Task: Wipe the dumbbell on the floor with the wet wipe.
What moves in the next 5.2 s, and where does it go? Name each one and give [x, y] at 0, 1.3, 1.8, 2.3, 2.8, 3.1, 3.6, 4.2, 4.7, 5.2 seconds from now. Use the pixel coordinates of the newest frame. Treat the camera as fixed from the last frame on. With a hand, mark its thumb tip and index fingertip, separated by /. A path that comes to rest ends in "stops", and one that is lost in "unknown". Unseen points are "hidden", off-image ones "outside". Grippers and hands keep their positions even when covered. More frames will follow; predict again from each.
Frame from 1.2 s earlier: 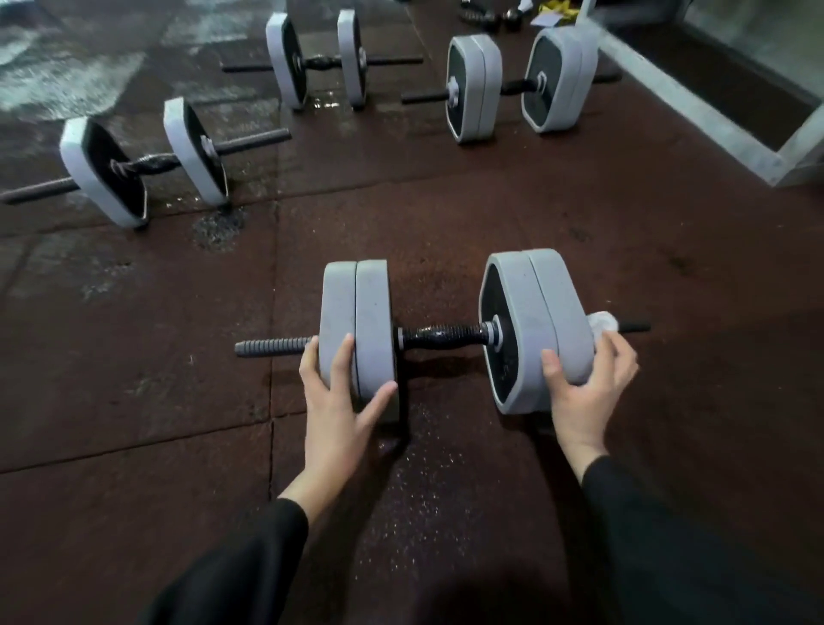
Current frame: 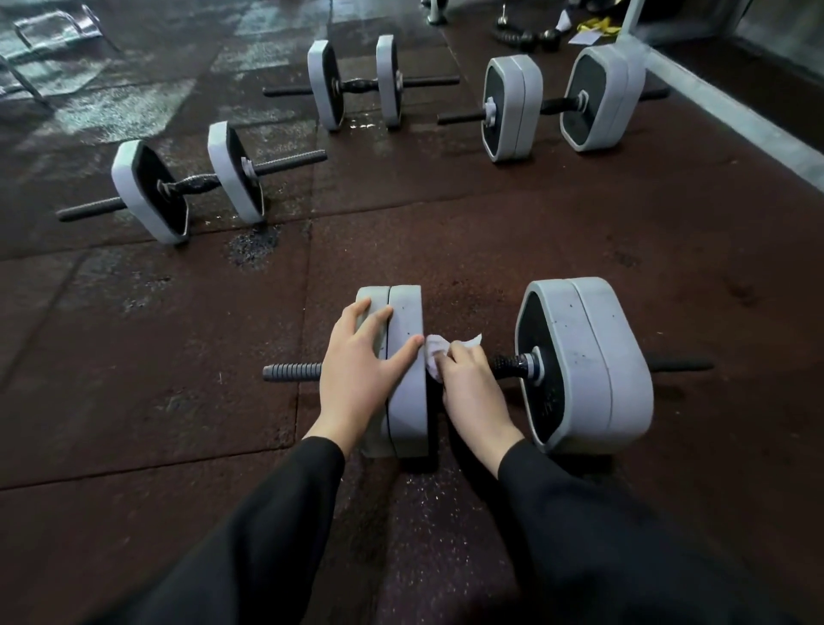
white wet wipe: [444, 350] hidden [475, 353] [447, 362] [484, 369] [473, 367] [479, 354] [473, 353] [467, 352] [476, 372]
right hand: [451, 364]/[436, 354] [509, 342]/[502, 330] [491, 362]/[481, 351] [439, 374]/[431, 376] [498, 407]/[487, 394] [492, 377]/[479, 359] [500, 360]/[484, 346] [515, 338]/[508, 326] [433, 367]/[429, 356] [472, 422]/[465, 408]

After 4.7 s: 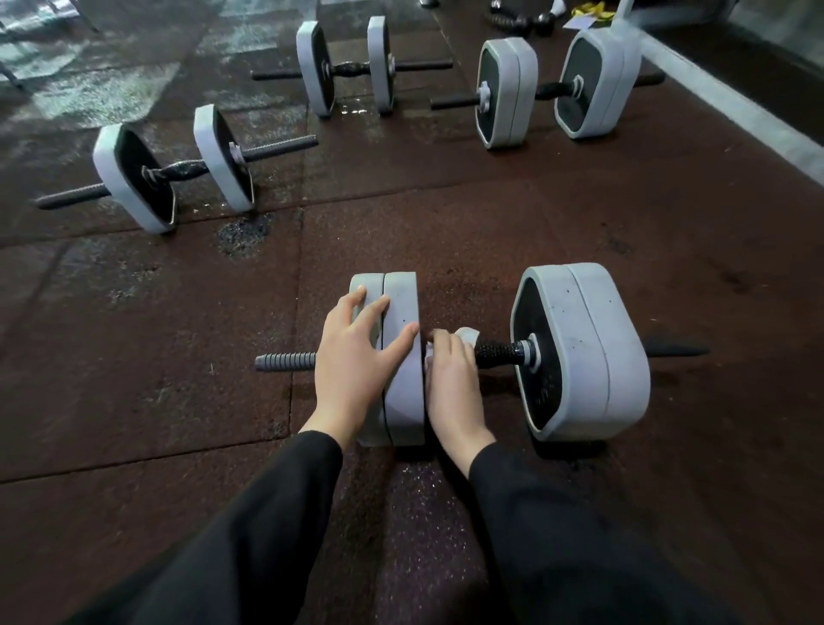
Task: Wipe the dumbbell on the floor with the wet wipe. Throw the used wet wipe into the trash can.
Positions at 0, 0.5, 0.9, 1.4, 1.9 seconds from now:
white wet wipe: [463, 339] [472, 360] [647, 225] hidden hidden
left hand: [411, 323]/[384, 295] [413, 323]/[386, 294] [564, 148]/[514, 107] unknown
right hand: [429, 355]/[424, 344] [468, 409]/[462, 396] [703, 214]/[671, 218] unknown

